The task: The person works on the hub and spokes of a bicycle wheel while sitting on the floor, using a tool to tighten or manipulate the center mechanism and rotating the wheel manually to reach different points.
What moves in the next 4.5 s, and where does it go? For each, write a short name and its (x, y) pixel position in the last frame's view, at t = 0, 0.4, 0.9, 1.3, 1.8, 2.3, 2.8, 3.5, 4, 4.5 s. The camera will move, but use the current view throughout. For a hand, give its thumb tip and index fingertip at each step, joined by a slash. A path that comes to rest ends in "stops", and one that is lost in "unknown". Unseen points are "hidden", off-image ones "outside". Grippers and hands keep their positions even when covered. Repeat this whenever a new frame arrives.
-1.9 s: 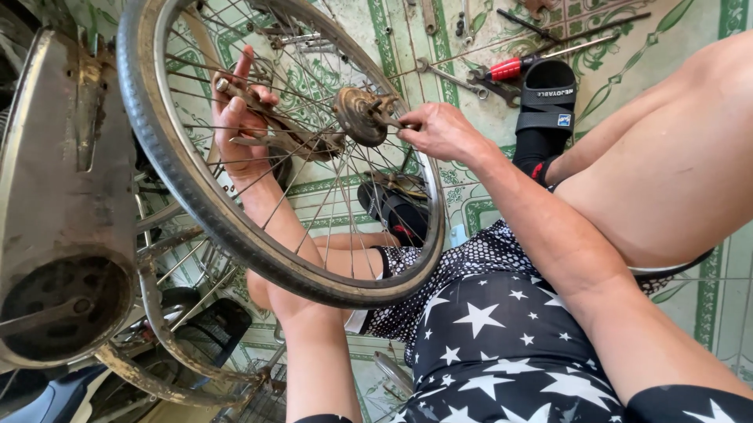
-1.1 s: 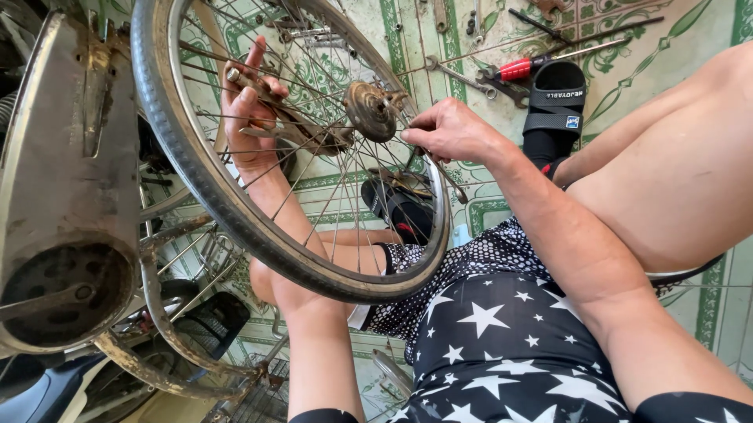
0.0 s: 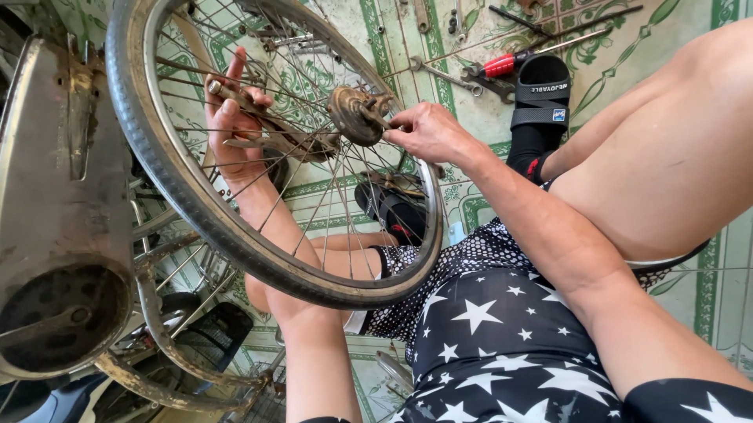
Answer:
long metal wrench: (405, 140) (407, 129) (408, 132) (410, 136) (409, 156) (395, 157) (399, 160) (403, 140) (406, 141) (405, 133)
right hand: (387, 135)/(390, 134) (388, 132)/(391, 131) (390, 132)/(388, 127) (399, 138)/(399, 129) (383, 137)/(393, 150) (373, 135)/(384, 152) (377, 135)/(385, 149) (385, 133)/(393, 139) (391, 134)/(393, 133) (393, 134)/(389, 126)

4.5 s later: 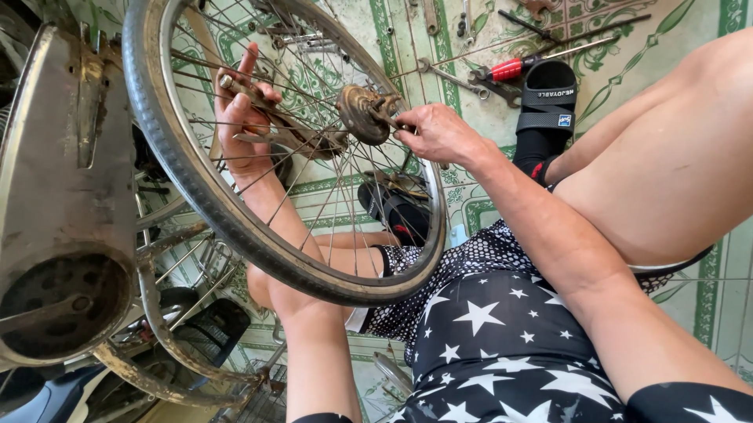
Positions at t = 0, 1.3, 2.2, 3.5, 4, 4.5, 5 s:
long metal wrench: (409, 135) (411, 155) (412, 153) (417, 141) (422, 153) (412, 158) (415, 148)
right hand: (398, 135)/(394, 127) (392, 139)/(395, 149) (394, 137)/(395, 140) (405, 143)/(402, 131) (400, 141)/(402, 141) (387, 135)/(395, 151) (393, 131)/(398, 141)

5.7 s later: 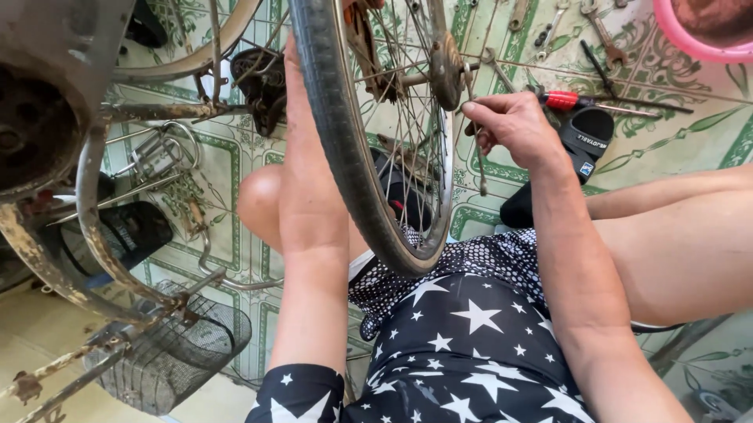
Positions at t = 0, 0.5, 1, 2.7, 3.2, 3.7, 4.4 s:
bicycle wheel: (382, 88) (375, 82) (360, 75) hidden hidden hidden (362, 74)
long metal wrench: (475, 129) (459, 123) (462, 129) (489, 125) (477, 115) (474, 123) (468, 128)
rusty locking pliers: (365, 49) (353, 40) (344, 42) hidden hidden hidden (346, 43)
left hand: (372, 8)/outside outside outside unknown
right hand: (468, 107)/(463, 109) (452, 110)/(445, 110) (451, 119)/(447, 116) (481, 95)/(478, 107) (471, 97)/(469, 102) (467, 105)/(463, 110) (458, 121)/(456, 118)

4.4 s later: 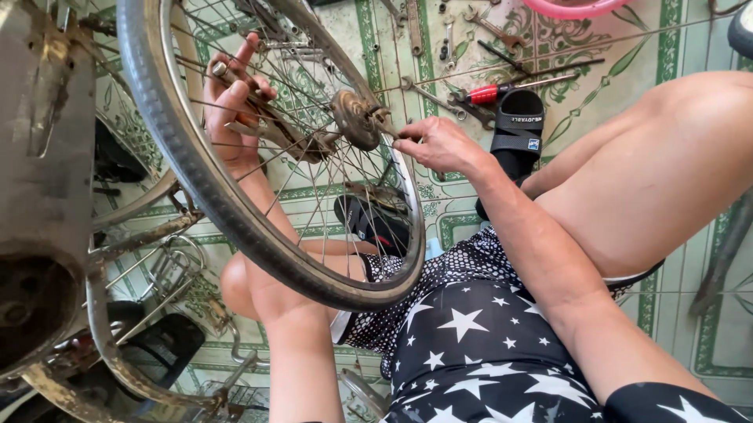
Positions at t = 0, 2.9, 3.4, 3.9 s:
bicycle wheel: (292, 135) hidden hidden (305, 144)
long metal wrench: (409, 147) (424, 139) (422, 141) (413, 137)
right hand: (396, 144)/(398, 141) (404, 117)/(411, 128) (404, 120)/(407, 131) (399, 125)/(398, 127)

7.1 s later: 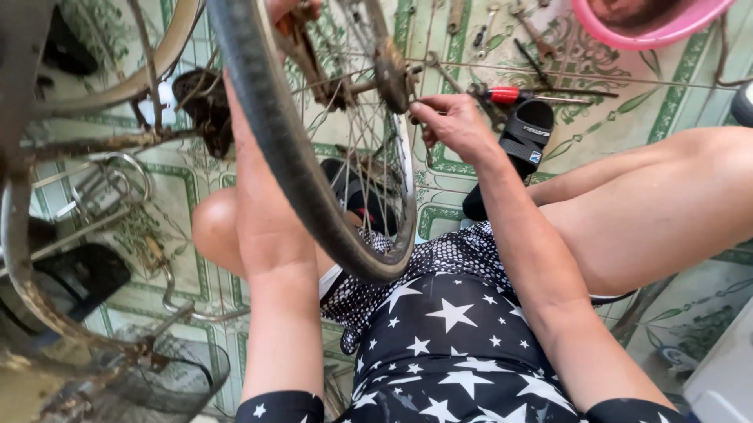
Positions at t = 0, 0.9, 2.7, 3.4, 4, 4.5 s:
bicycle wheel: (329, 94) (309, 88) (349, 97) (309, 88) stops
long metal wrench: (420, 118) (413, 132) (436, 127) (418, 141) (418, 139) (423, 123)
rusty locking pliers: (308, 59) (292, 55) (329, 68) (295, 57) stops
left hand: outside (271, 9)/outside (286, 1)/(302, 9) (276, 13)/outside stops
right hand: (413, 105)/(407, 108) (402, 117)/(401, 130) (430, 105)/(425, 115) (408, 116)/(406, 124) (408, 126)/(408, 127) (407, 116)/(402, 105)

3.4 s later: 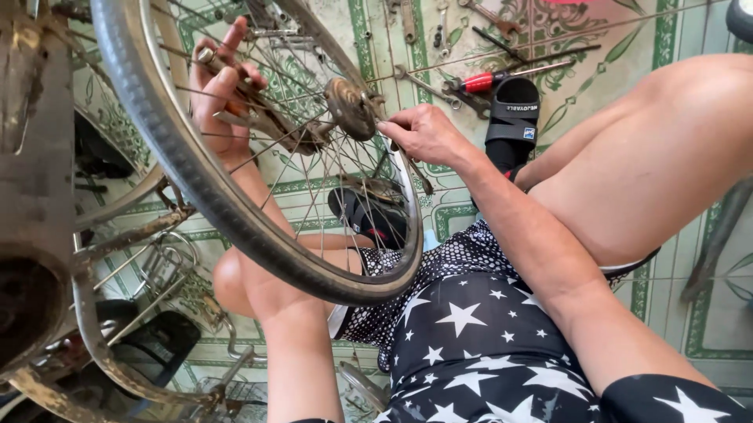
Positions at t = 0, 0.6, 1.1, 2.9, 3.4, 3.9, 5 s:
bicycle wheel: (280, 129) (279, 127) (278, 125) hidden (305, 127) (299, 124) (285, 128)
long metal wrench: (401, 148) (402, 146) (404, 129) (414, 132) (417, 132) (407, 134) (409, 120)
rusty locking pliers: (260, 106) (260, 106) (260, 106) hidden (277, 104) (272, 100) (265, 105)
right hand: (384, 127)/(388, 134) (387, 137)/(390, 136) (384, 127)/(380, 117) (398, 117)/(399, 126) (402, 116)/(401, 119) (391, 124)/(392, 129) (388, 122)/(383, 113)

